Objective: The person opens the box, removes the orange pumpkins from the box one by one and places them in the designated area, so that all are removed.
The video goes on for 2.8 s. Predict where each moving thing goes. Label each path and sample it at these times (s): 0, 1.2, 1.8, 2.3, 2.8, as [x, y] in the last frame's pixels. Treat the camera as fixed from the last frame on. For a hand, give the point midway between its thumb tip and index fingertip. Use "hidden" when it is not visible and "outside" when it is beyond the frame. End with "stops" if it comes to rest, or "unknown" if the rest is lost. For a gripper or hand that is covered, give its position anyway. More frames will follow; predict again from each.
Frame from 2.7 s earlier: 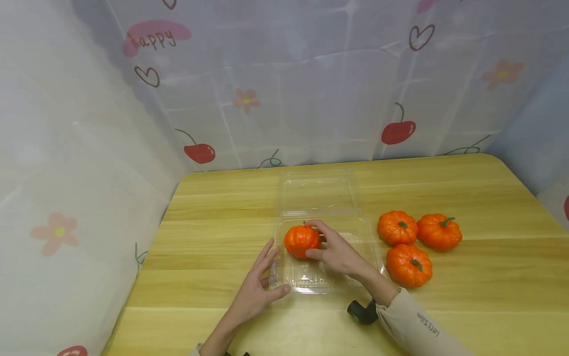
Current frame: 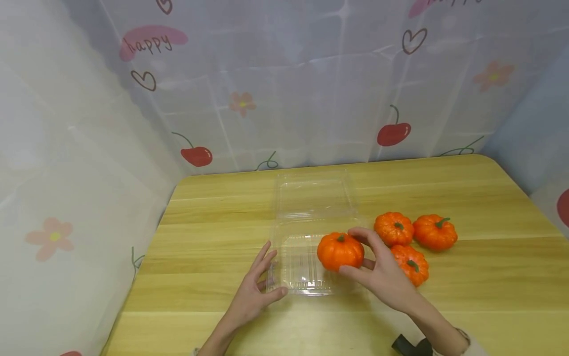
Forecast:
small orange pumpkin: [340, 252] [442, 258] [459, 267] [454, 270] [452, 270]
right hand: [345, 249] [446, 255] [464, 263] [462, 264] [458, 267]

